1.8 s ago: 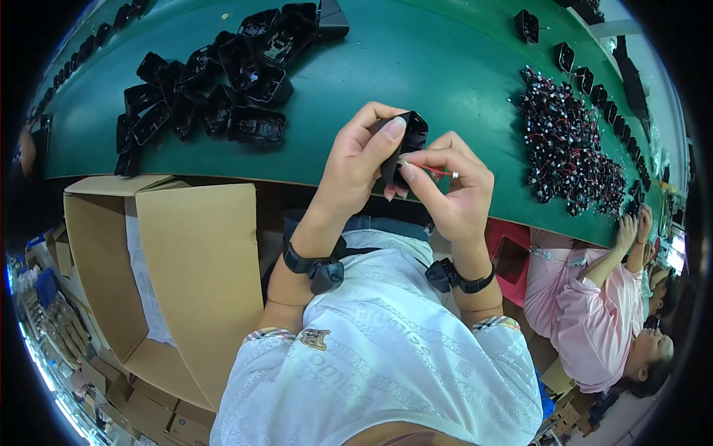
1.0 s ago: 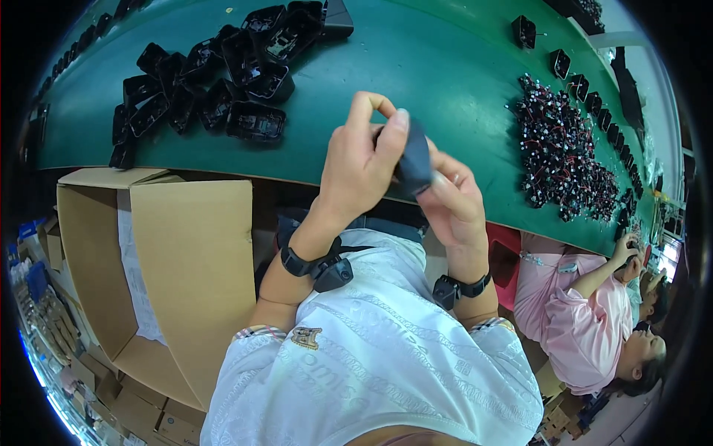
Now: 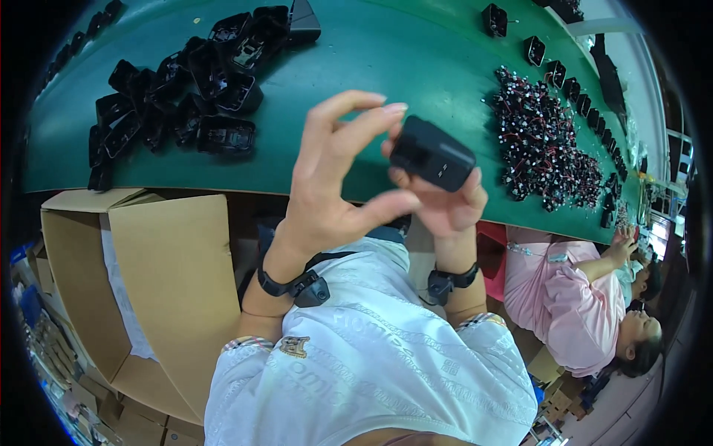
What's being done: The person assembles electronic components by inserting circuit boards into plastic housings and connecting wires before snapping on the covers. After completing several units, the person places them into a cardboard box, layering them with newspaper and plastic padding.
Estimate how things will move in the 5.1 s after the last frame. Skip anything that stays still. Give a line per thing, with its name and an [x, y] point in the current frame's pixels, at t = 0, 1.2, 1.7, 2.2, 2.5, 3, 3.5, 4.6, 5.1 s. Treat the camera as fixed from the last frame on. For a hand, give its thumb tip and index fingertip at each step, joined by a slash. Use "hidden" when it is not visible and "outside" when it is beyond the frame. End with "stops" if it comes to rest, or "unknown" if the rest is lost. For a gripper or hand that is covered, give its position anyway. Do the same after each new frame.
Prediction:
black plastic housing: [432, 154] outside outside stops
black plastic housing: [303, 22] [303, 22] [303, 22] [364, 94] [344, 115] [371, 132] [363, 120] [367, 131] [369, 137]
small circuit board with red wires: hidden hidden hidden hidden hidden [457, 82] [416, 97] [400, 144] [393, 155]
left hand: [411, 182]/[386, 104] [376, 131]/[375, 105] [372, 132]/[372, 110] [363, 123]/[331, 72] [360, 132]/[329, 82] [379, 152]/[362, 107] [368, 145]/[355, 91] [330, 132]/[352, 86] [331, 128]/[367, 95]
right hand: [484, 175]/[413, 118] outside [338, 8]/outside [355, 115]/[389, 67] [377, 183]/[395, 94] [462, 87]/[460, 77] [434, 100]/[433, 90] [404, 158]/[415, 143] [399, 168]/[406, 161]

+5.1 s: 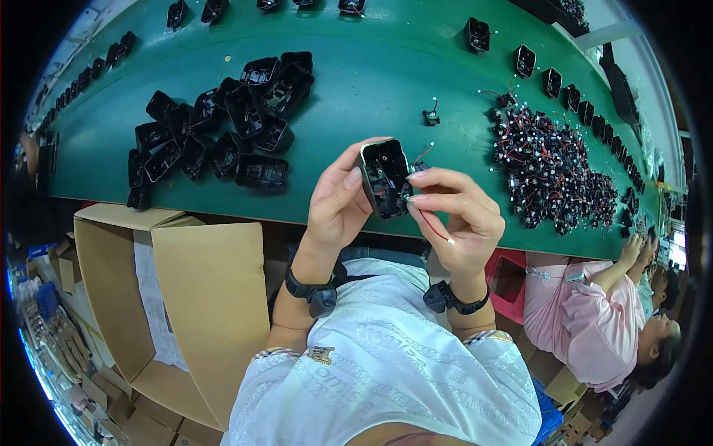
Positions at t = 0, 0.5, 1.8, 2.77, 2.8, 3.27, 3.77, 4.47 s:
black plastic housing: [385, 178] [389, 189] [382, 203] [382, 186] [383, 185] [381, 200] [403, 14] [377, 1]
small circuit board with red wires: [405, 195] [392, 212] [372, 214] hidden hidden hidden hidden hidden
left hand: [353, 173]/[383, 139] [357, 185]/[389, 149] [335, 193]/[382, 153] [374, 172]/[361, 169] [375, 172]/[361, 169] [385, 184]/[368, 174] [371, 157]/[367, 156] [368, 155]/[370, 159]
right hand: [412, 206]/[417, 201] [412, 222]/[415, 222] [381, 241]/[389, 209] [406, 232]/[393, 195] [405, 232]/[393, 194] [401, 244]/[402, 217] [402, 40]/[411, 22] [413, 42]/[419, 22]

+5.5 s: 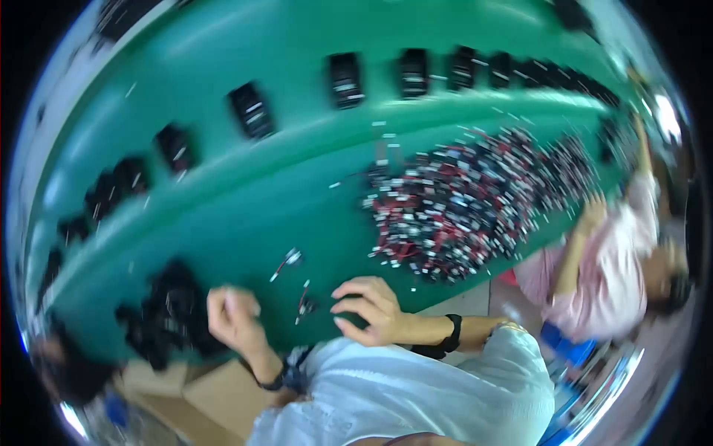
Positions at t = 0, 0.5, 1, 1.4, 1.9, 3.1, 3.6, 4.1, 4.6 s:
newspaper sheet: [211, 406] [211, 406] [211, 406] [226, 369] [221, 381] outside outside [485, 384] [470, 445]
large white plastic bag: hidden outside outside outside outside outside outside outside [354, 421]
left hand: [229, 292]/[240, 300] [296, 400]/[302, 404] [278, 424]/[273, 429] [266, 403]/[270, 414] [252, 405]/[254, 409] outside [463, 427]/[460, 425] [497, 366]/[501, 365] [458, 442]/[460, 445]
right hand: [340, 318]/[339, 308] [326, 307]/[317, 293] [348, 261]/[334, 252] [214, 374]/[211, 370] [180, 396]/[178, 392] outside outside [399, 445]/outside [373, 423]/[354, 429]

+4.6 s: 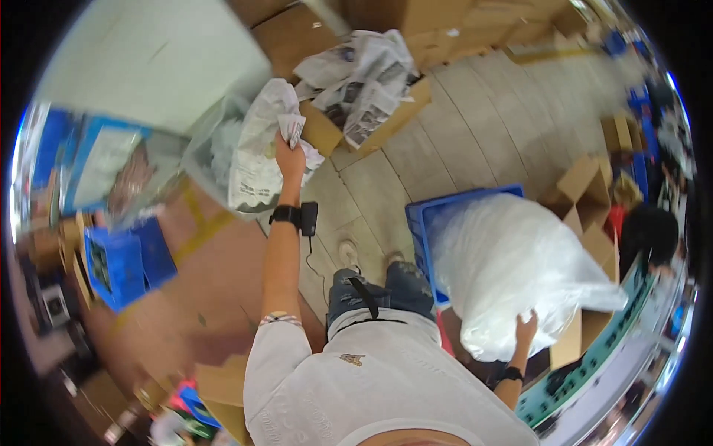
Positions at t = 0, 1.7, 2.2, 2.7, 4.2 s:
large white plastic bag: [518, 273] [588, 262] [596, 281] [590, 283] [573, 311]
left hand: [296, 140]/[279, 126] [431, 79]/[433, 82] [605, 219]/[604, 228] [585, 290]/[588, 300] [603, 343]/[604, 353]
right hand: [518, 317]/[533, 309] [543, 206]/[541, 217] [571, 283]/[561, 285] [607, 231]/[600, 250] [525, 280]/[505, 286]

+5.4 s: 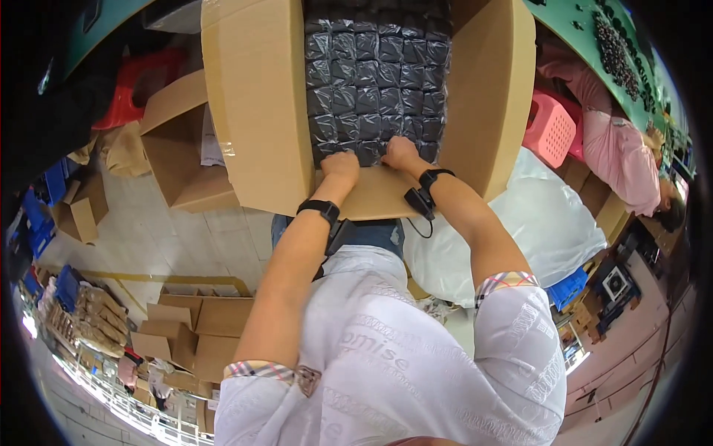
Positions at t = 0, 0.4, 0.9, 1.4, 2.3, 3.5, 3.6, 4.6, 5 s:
black plastic housing: hidden [388, 156] [370, 142] [331, 96] stops
small clear plastic bags: hidden [387, 156] [371, 146] [322, 153] [334, 205] [339, 202] [333, 201] [282, 233] [286, 221]
black plastic housing: hidden hidden hidden hidden hidden [354, 181] [339, 179] hidden hidden
left hand: [351, 165]/[345, 158] [364, 172]/[359, 160] [374, 151]/[363, 148] [298, 151]/[301, 153] [331, 189]/[314, 200] [336, 204]/[328, 197] [330, 211]/[325, 203] [271, 229]/[282, 217] [286, 217]/[288, 207]
right hand: [385, 161]/[391, 156] [394, 161]/[401, 168] [385, 167]/[384, 174] [380, 165]/[388, 161] [357, 164]/[369, 170] [356, 204]/[368, 211] [352, 197]/[368, 204] [339, 177]/[345, 165] [342, 173]/[348, 180]

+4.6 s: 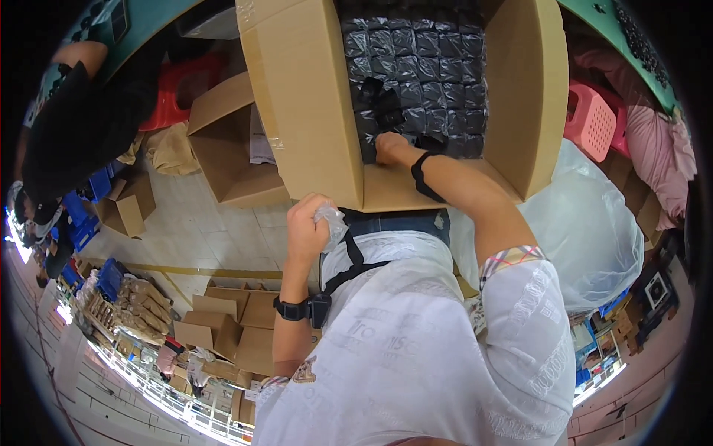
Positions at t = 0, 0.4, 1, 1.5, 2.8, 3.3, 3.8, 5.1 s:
small clear plastic bags: [331, 223] [335, 211] [381, 193] [373, 202] [382, 207] [387, 199] [396, 196] [406, 197]
left hand: [319, 220]/[330, 208] [334, 207]/[336, 198] [380, 196]/[377, 188] [381, 197]/[374, 185] [386, 208]/[377, 203] [390, 198]/[382, 193] [403, 195]/[393, 187] [407, 193]/[398, 183]
right hand: [386, 172]/[392, 160] [389, 167]/[396, 174] [391, 161]/[394, 157] [383, 159]/[383, 160] [450, 160]/[450, 160] [448, 156]/[453, 150] [455, 164]/[465, 155] [464, 154]/[468, 148]

